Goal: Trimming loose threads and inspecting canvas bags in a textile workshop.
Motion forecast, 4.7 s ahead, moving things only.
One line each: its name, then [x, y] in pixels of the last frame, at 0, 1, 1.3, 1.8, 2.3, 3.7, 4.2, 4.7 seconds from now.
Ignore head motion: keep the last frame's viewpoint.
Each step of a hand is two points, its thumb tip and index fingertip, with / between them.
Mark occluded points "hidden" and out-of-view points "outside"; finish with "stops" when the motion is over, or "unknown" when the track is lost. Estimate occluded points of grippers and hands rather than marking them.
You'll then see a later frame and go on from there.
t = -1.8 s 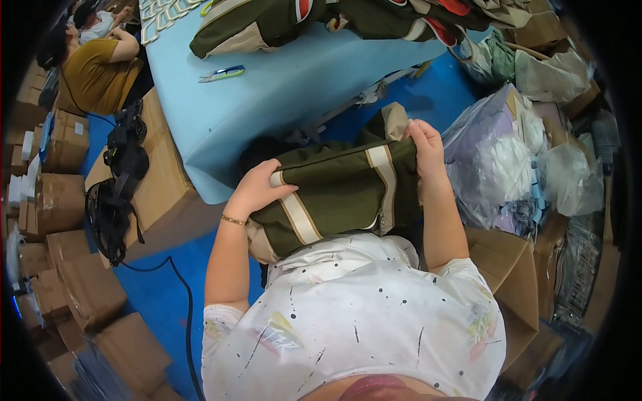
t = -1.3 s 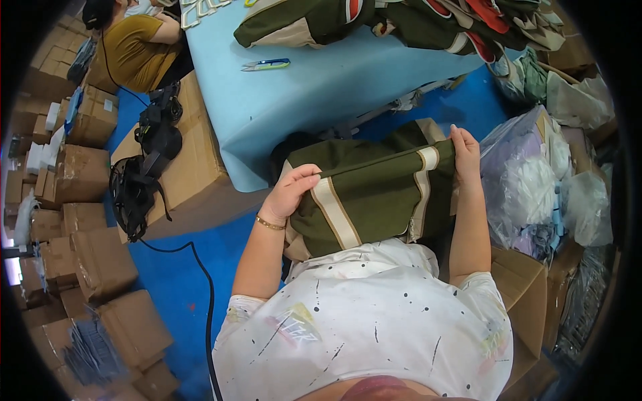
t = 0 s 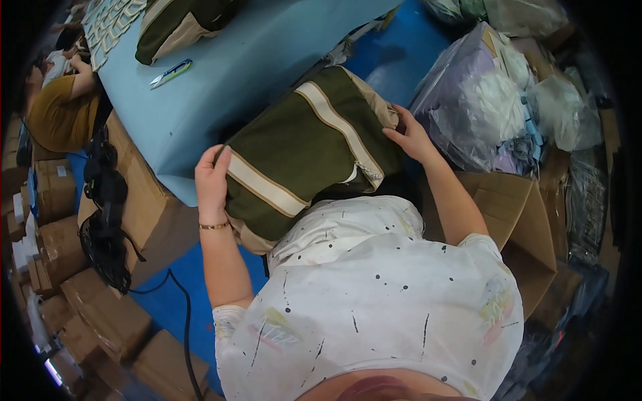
olive canvas bag with cream straps: [306, 155] [285, 143] [354, 125] hidden hidden hidden hidden hidden
olive canvas bag with cream straps and orange lining: [186, 24] [186, 24] [186, 24] [186, 24] [186, 24] outside [428, 75] [335, 86]
left hand: [226, 150]/[228, 145] [239, 185]/[224, 170] [266, 176]/[262, 151] [300, 142]/[302, 131] [311, 144]/[312, 135] [188, 107]/[171, 96] [252, 86]/[241, 73] [287, 148]/[281, 118]
right hand: [387, 128]/[394, 106] [352, 115]/[355, 105] [451, 132]/[440, 119] unknown

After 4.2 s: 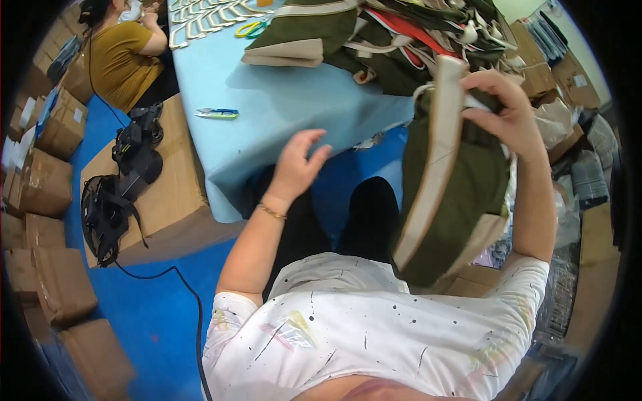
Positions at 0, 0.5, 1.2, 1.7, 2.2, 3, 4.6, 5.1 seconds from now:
olive canvas bag with cream straps and orange lining: [453, 185] [377, 172] [337, 212] [342, 224] [338, 196] [355, 190] [320, 219] [319, 220]
left hand: [322, 148]/[316, 133] [323, 207]/[322, 182] [294, 242]/[301, 227] [321, 266]/[326, 249] [257, 183]/[251, 180] [295, 227]/[291, 208] [253, 222]/[257, 215] [253, 222]/[257, 215]
right hand: [469, 113]/[463, 84] [467, 150]/[464, 131] [381, 164]/[375, 154] [352, 217]/[342, 191] [429, 149]/[417, 144] [439, 155]/[427, 148] [355, 250]/[353, 242] [405, 202]/[409, 199]

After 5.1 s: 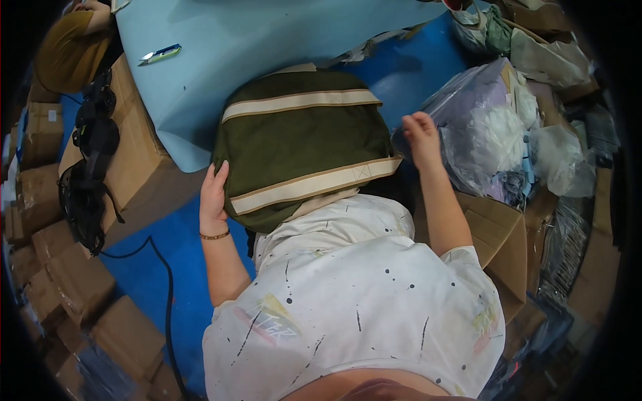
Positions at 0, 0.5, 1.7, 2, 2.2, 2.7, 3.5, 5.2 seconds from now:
olive canvas bag with cream straps and orange lining: [303, 145] [302, 145] [285, 146] [304, 138] [307, 137] [306, 145] [299, 156] [293, 161]
left hand: [223, 162]/[229, 152] [209, 161]/[229, 150] [214, 151]/[227, 138] [259, 165]/[240, 127] [308, 202]/[319, 167] [270, 187]/[270, 155] [237, 153]/[231, 137] [238, 185]/[221, 155]
right hand: [406, 119]/[410, 116] [476, 107]/[479, 104] [437, 155]/[440, 153] [360, 123]/[358, 117] [316, 90]/[316, 68] [329, 93]/[331, 85] [293, 202]/[277, 188] [319, 148]/[317, 144]

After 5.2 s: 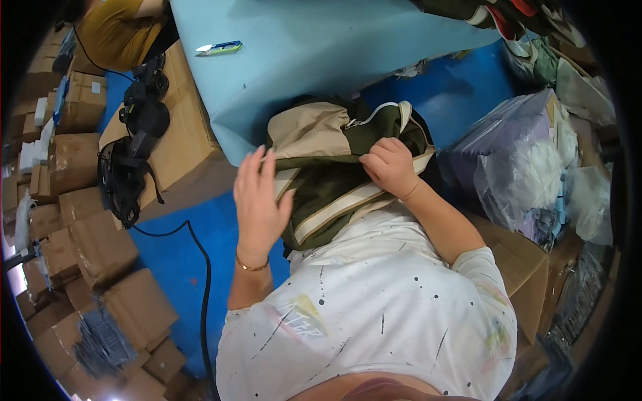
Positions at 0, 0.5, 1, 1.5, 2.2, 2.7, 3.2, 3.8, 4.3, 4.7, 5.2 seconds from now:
olive canvas bag with cream straps and orange lining: [341, 172] [342, 173] [335, 174] [332, 176] [334, 176] [328, 178] [327, 177] [316, 174] [308, 174] stops
blue and green thread snips: [219, 48] [219, 48] [219, 48] [219, 48] [219, 48] [219, 48] [219, 48] [217, 47] [313, 133] [323, 167] [316, 172]
left hand: [284, 188]/[272, 157] [320, 161]/[317, 165] [317, 193]/[314, 189] [309, 174]/[300, 170] [314, 175]/[318, 163] [318, 181]/[325, 174] [313, 172]/[322, 167] [293, 171]/[304, 161] [288, 166]/[293, 155] [305, 170]/[307, 157] [305, 176]/[308, 163]
right hand: [368, 163]/[366, 159] [369, 192]/[361, 185] [363, 168]/[362, 162] [355, 210]/[361, 202] [366, 214]/[368, 202] [336, 179]/[331, 170] [334, 139]/[334, 138] [228, 50]/[221, 39] [332, 144]/[324, 123] [351, 180]/[337, 150] [349, 180]/[335, 155]

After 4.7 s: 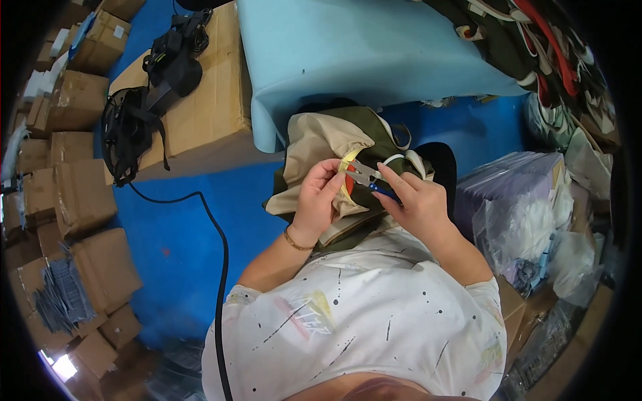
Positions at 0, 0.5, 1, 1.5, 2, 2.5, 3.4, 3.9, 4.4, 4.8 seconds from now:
olive canvas bag with cream straps and orange lining: [341, 175] [342, 177] [343, 180] [340, 178] [342, 179] [348, 180] [352, 182] [349, 183] [343, 177] [343, 177]
blue and green thread snips: [367, 177] [363, 181] [374, 147] [354, 180] [368, 179] [384, 34] [380, 27] stops
left hand: [339, 174]/[344, 162] [338, 180]/[343, 168] [325, 177]/[333, 171] [321, 177]/[329, 169] [322, 176]/[330, 170] [338, 198]/[332, 184] [297, 177]/[297, 157] [316, 207]/[320, 172] [342, 204]/[342, 171] [342, 183]/[347, 157]
right hand: [381, 196]/[380, 165] [381, 195]/[379, 169] [387, 160]/[381, 129] [375, 189]/[365, 165] [384, 187]/[378, 164] [387, 44]/[389, 25] [372, 247]/[354, 234] [369, 201]/[368, 195] [364, 177]/[354, 169] [376, 180]/[376, 171]

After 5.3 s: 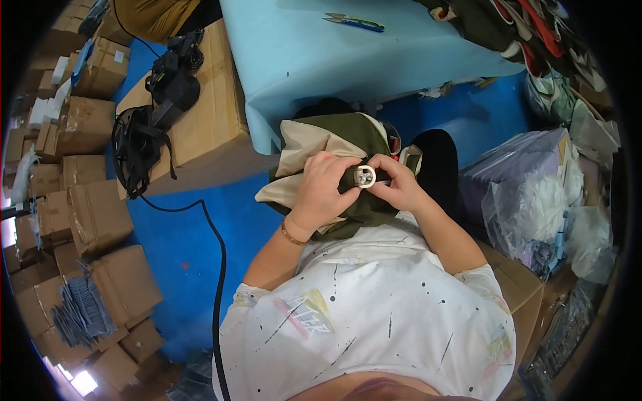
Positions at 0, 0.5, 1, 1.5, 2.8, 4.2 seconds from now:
olive canvas bag with cream straps and orange lining: [339, 173] [340, 173] [367, 145] [438, 131] [400, 169] [433, 137]
left hand: [356, 187]/[358, 162] [356, 180]/[357, 161] [267, 150]/[245, 141] [407, 149]/[421, 113] [378, 237]/[369, 232] [344, 82]/[340, 74]
right hand: [368, 184]/[367, 176] [384, 166]/[390, 163] [472, 109]/[479, 113] [468, 168]/[478, 172] [475, 167]/[483, 168] [530, 137]/[517, 137]

